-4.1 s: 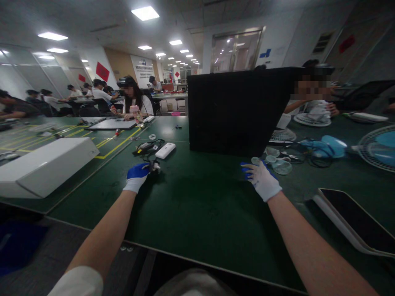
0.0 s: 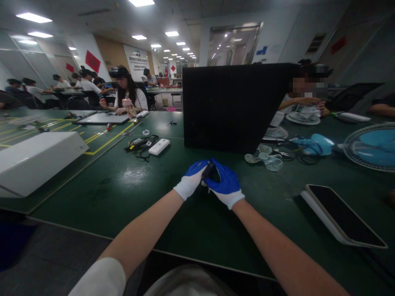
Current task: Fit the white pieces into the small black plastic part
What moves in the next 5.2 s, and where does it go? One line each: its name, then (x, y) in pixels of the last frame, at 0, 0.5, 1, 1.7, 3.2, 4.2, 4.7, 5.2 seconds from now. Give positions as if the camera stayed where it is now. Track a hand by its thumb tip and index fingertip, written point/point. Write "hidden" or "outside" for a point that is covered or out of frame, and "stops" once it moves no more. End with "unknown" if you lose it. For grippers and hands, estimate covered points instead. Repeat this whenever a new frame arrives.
small black plastic housing: (209, 171) (190, 165) (193, 169) (201, 179) (194, 169) (205, 182) (204, 180) (198, 172)
white plastic gear with shaft: (209, 190) (207, 184) (206, 179) hidden (220, 189) (208, 178) (208, 174) (202, 167)
left hand: (206, 165)/(206, 161) (182, 168)/(186, 166) (184, 170)/(188, 169) (195, 179)/(200, 178) (189, 170)/(191, 169) (199, 182)/(202, 182) (197, 180)/(199, 179) (192, 174)/(194, 171)
right hand: (206, 179)/(213, 159) (202, 182)/(203, 169) (205, 179)/(207, 179) (207, 177)/(206, 175) (223, 190)/(218, 188) (213, 177)/(210, 174) (230, 163)/(219, 169) (269, 158)/(245, 157)

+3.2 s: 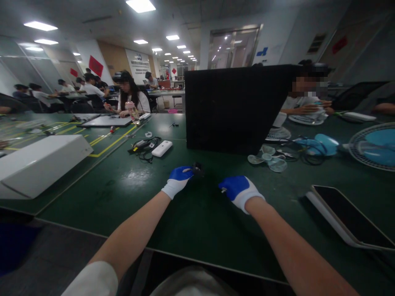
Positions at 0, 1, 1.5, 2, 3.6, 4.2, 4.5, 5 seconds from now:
small black plastic housing: (197, 170) (209, 183) (207, 181) (201, 173) (202, 174) (202, 175) (202, 175) (166, 171)
white plastic gear with shaft: (223, 190) (212, 179) (211, 175) (205, 168) (205, 168) (205, 169) (206, 169) (168, 164)
left hand: (192, 172)/(194, 171) (202, 184)/(205, 183) (201, 181)/(202, 180) (196, 176)/(197, 172) (200, 176)/(198, 173) (197, 176)/(198, 173) (197, 175)/(198, 174) (162, 172)/(162, 168)
right hand: (226, 191)/(221, 189) (216, 178)/(213, 175) (233, 164)/(222, 170) (273, 159)/(248, 157) stops

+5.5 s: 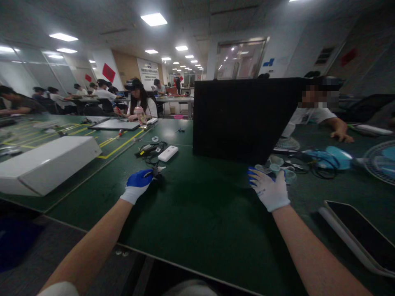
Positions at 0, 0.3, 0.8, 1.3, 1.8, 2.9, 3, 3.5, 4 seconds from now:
small black plastic housing: (157, 173) (158, 175) (162, 178) (162, 178) (162, 178) hidden hidden (219, 182) (201, 175)
white plastic gear with shaft: (160, 169) (163, 179) (231, 203) stops
left hand: (152, 175)/(153, 171) (152, 175)/(156, 167) (168, 180)/(161, 163) (168, 178)/(165, 166) (170, 176)/(162, 162) (225, 177)/(224, 166) (217, 171)/(213, 162) (214, 182)/(218, 174) (198, 180)/(199, 180)
right hand: (281, 170)/(255, 167) (280, 170)/(253, 168) (278, 169)/(251, 168) (278, 169)/(250, 169) (277, 169)/(250, 168) (258, 168)/(245, 170) (239, 178)/(238, 171) (223, 191)/(224, 174) (237, 182)/(234, 181)

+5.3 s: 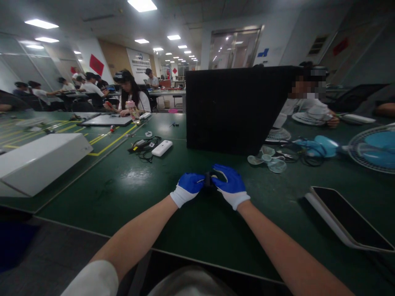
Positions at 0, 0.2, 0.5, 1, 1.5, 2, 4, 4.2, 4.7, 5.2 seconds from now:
small black plastic housing: (208, 181) (208, 181) (209, 182) (208, 182) (209, 182) (210, 183) (202, 172) (201, 172) (204, 176) (209, 181)
white plastic gear with shaft: (225, 193) (225, 193) (225, 193) hidden hidden hidden (242, 205) (237, 198) (234, 186) (221, 177)
left hand: (201, 182)/(204, 183) (201, 182)/(205, 184) (202, 182)/(205, 184) (202, 183)/(206, 185) (203, 183)/(205, 188) (205, 186)/(208, 189) (197, 174)/(198, 175) (197, 174)/(198, 175) (198, 177)/(200, 178) (202, 181)/(205, 182)
right hand: (215, 176)/(213, 168) (215, 177)/(213, 177) (216, 179)/(211, 175) (216, 181)/(212, 180) (216, 180)/(211, 179) (216, 183)/(215, 176) (236, 195)/(247, 200) (236, 205)/(243, 207) (232, 190)/(235, 191) (223, 176)/(221, 175)

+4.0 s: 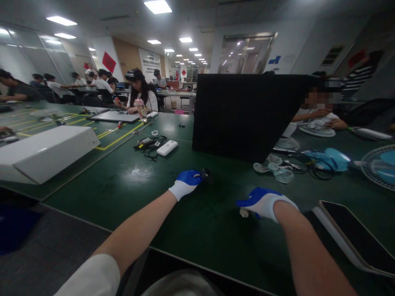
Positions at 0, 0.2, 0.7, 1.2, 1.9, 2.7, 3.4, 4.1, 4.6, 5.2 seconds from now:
small black plastic housing: (205, 174) (204, 174) (207, 179) (212, 185) (213, 185) (212, 183) (211, 183) (174, 173) (156, 172) (165, 169)
white plastic gear with shaft: (244, 212) (239, 204) (237, 192) (224, 182) (216, 178) (215, 177) (215, 178) (176, 173) (159, 175) (168, 181)
left hand: (200, 177)/(201, 177) (200, 177)/(201, 178) (201, 180)/(203, 180) (205, 184)/(208, 185) (206, 183)/(207, 186) (206, 183)/(207, 184) (206, 183)/(207, 183) (167, 176)/(170, 174) (149, 171)/(154, 166) (172, 173)/(165, 154)
right hand: (239, 201)/(250, 207) (238, 212)/(245, 214) (234, 196)/(237, 197) (227, 180)/(225, 179) (225, 176)/(221, 172) (274, 168)/(246, 168) (274, 170)/(249, 167) (275, 170)/(249, 167) (274, 169)/(248, 166) (271, 168)/(246, 167)

